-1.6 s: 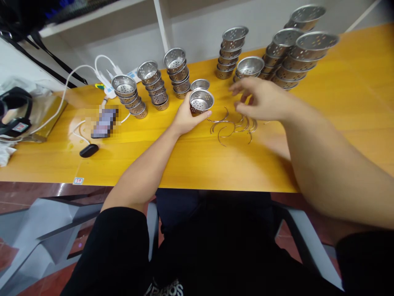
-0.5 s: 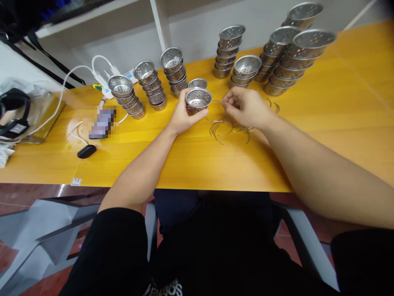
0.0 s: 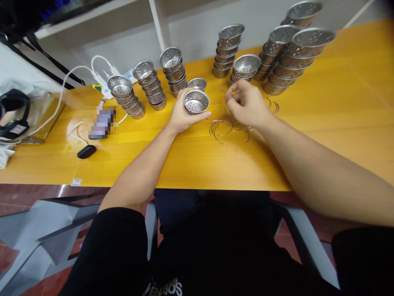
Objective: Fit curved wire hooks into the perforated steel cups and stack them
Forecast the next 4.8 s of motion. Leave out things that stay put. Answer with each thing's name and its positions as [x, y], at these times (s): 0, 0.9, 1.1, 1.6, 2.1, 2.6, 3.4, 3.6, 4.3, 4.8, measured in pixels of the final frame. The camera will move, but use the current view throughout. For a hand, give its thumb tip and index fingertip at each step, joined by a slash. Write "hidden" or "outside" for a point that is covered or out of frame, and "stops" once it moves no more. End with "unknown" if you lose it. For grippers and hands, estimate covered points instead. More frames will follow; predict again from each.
perforated steel cup: [196, 103] [196, 102] [202, 106] [205, 106] [207, 108] [208, 108] [206, 108] [205, 108] [205, 107] [203, 105]
curved wire hook: [227, 97] [226, 92] [217, 97] [215, 100] [217, 101] [216, 103] [210, 103] [209, 103] [210, 102] hidden
left hand: [208, 112]/[196, 90] [209, 113]/[199, 89] [211, 119]/[201, 91] [216, 120]/[207, 96] [220, 125]/[207, 99] [220, 124]/[208, 99] [216, 119]/[209, 100] [218, 119]/[209, 101] [217, 120]/[207, 98] [214, 116]/[204, 91]
right hand: [215, 99]/[218, 94] [215, 98]/[215, 95] [213, 97]/[215, 100] [209, 104]/[210, 102] [211, 108]/[211, 104] [207, 105]/[211, 100] [208, 108]/[215, 105] [204, 110]/[213, 105] [203, 109]/[212, 101] [207, 116]/[203, 108]

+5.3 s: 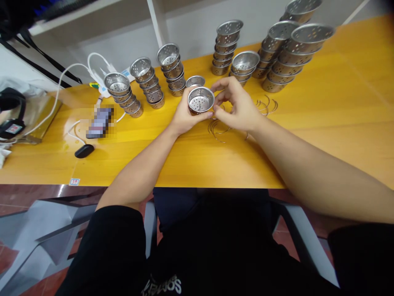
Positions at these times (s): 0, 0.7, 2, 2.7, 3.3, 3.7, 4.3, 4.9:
perforated steel cup: [201, 100] [212, 91] [196, 78] stops
perforated steel cup: [246, 63] [246, 63] [246, 63] [241, 61] [201, 102] [200, 101] [199, 102] [197, 102]
curved wire hook: hidden hidden hidden hidden hidden [242, 113] [240, 102] [241, 86]
left hand: [209, 116]/[199, 87] [206, 114]/[199, 92] [197, 116]/[196, 103] [197, 115]/[197, 104] [212, 111]/[203, 92] [208, 111]/[201, 89] [210, 112]/[200, 90] [207, 115]/[198, 91]
right hand: [202, 116]/[204, 91] [202, 103]/[209, 79] [205, 75]/[206, 59] [239, 69]/[243, 64] [218, 109]/[207, 103] [241, 116]/[243, 116] [241, 102]/[237, 102] [242, 86]/[233, 83]

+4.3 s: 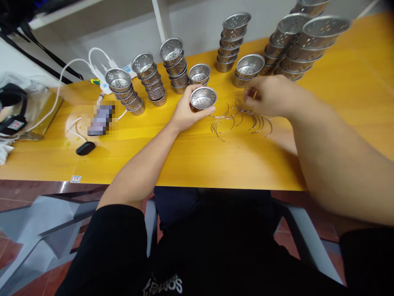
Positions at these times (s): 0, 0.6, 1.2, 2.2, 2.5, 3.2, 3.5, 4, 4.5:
perforated steel cup: [203, 99] [200, 100] [200, 98] [206, 100] [213, 105] stops
curved wire hook: [244, 100] [247, 83] [238, 83] [226, 90] [222, 96] [221, 99] [217, 102] stops
left hand: [213, 110]/[203, 87] [210, 114]/[202, 88] [208, 112]/[201, 87] [215, 110]/[207, 87] [221, 123]/[212, 95] [222, 122]/[215, 95] [215, 119]/[214, 95] stops
right hand: [246, 100]/[242, 100] [248, 83]/[238, 80] [237, 87]/[232, 87] [213, 93]/[221, 93] [208, 99]/[218, 99] [208, 97]/[215, 97] [215, 111]/[220, 108] [210, 110]/[221, 107] [211, 112]/[220, 109]

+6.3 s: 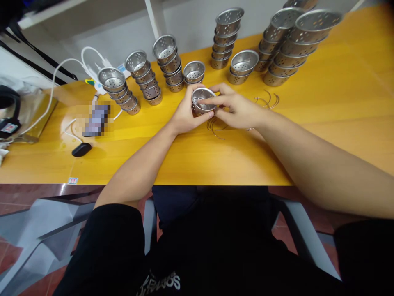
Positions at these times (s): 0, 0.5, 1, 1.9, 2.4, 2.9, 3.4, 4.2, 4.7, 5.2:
perforated steel cup: [203, 101] [202, 100] [201, 100] [201, 98] [207, 55] [193, 66] stops
perforated steel cup: [244, 62] [244, 62] [244, 62] [244, 62] [244, 62] [244, 62] [244, 62] [242, 65] [207, 98] [202, 100]
left hand: [209, 115]/[203, 87] [207, 115]/[201, 86] [207, 116]/[202, 83] [210, 114]/[200, 86] [200, 105]/[195, 91] [198, 106]/[196, 93] [199, 107]/[196, 94] [198, 107]/[197, 96] [212, 113]/[205, 87] [208, 110]/[202, 86]
right hand: [205, 116]/[198, 109] [204, 115]/[198, 103] [204, 116]/[199, 106] [206, 110]/[207, 100] [211, 68]/[212, 64] [196, 73]/[194, 70] [199, 75]/[200, 48] [230, 77]/[247, 49] [202, 113]/[195, 80] [248, 113]/[256, 113]

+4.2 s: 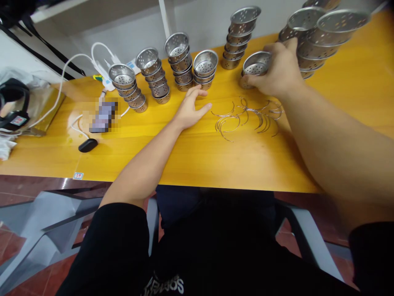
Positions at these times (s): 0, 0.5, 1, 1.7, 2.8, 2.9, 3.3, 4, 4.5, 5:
perforated steel cup: [257, 65] [219, 98] [213, 99] [212, 98] [209, 93] [208, 97] [207, 98] [214, 100] [217, 103] [217, 103]
curved wire hook: hidden hidden [259, 112] [243, 108] [238, 88] [239, 89] [238, 85] [229, 91] [227, 94] [226, 95]
left hand: [207, 107]/[206, 96] [222, 113]/[216, 87] [218, 110]/[213, 86] [216, 112]/[210, 87] [212, 108]/[208, 79] [215, 112]/[210, 82] [218, 113]/[209, 87] [223, 114]/[213, 89] [226, 122]/[217, 93] [227, 121]/[217, 92]
right hand: [243, 77]/[262, 49] [212, 113]/[207, 78] [259, 115]/[268, 115] [251, 111]/[248, 112] [237, 92]/[231, 89] [236, 93]/[234, 92] [233, 89]/[234, 88] [217, 90]/[221, 91] [216, 95]/[220, 96] [216, 95]/[219, 97]

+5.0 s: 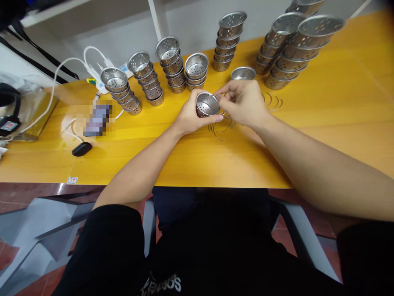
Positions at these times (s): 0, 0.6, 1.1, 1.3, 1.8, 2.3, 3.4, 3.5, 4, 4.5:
perforated steel cup: [207, 104] [208, 105] [205, 105] [205, 104] [204, 104] [201, 100] [212, 87] [216, 72] [196, 61] [195, 59]
curved wire hook: [216, 96] [216, 99] [209, 101] [208, 100] [208, 100] hidden hidden hidden hidden hidden
left hand: [219, 121]/[209, 94] [219, 119]/[209, 96] [214, 120]/[208, 97] [215, 119]/[208, 96] [214, 118]/[207, 94] [212, 109]/[204, 86] [212, 114]/[201, 85] [209, 109]/[197, 85] [199, 101]/[187, 84] [200, 101]/[189, 84]
right hand: [206, 97]/[211, 99] [205, 100]/[211, 98] [208, 114]/[215, 103] [204, 113]/[215, 104] [202, 111]/[210, 104] [204, 108]/[207, 102] [201, 108]/[209, 75] [204, 93]/[212, 61] [193, 79]/[188, 54] [191, 81]/[188, 67]

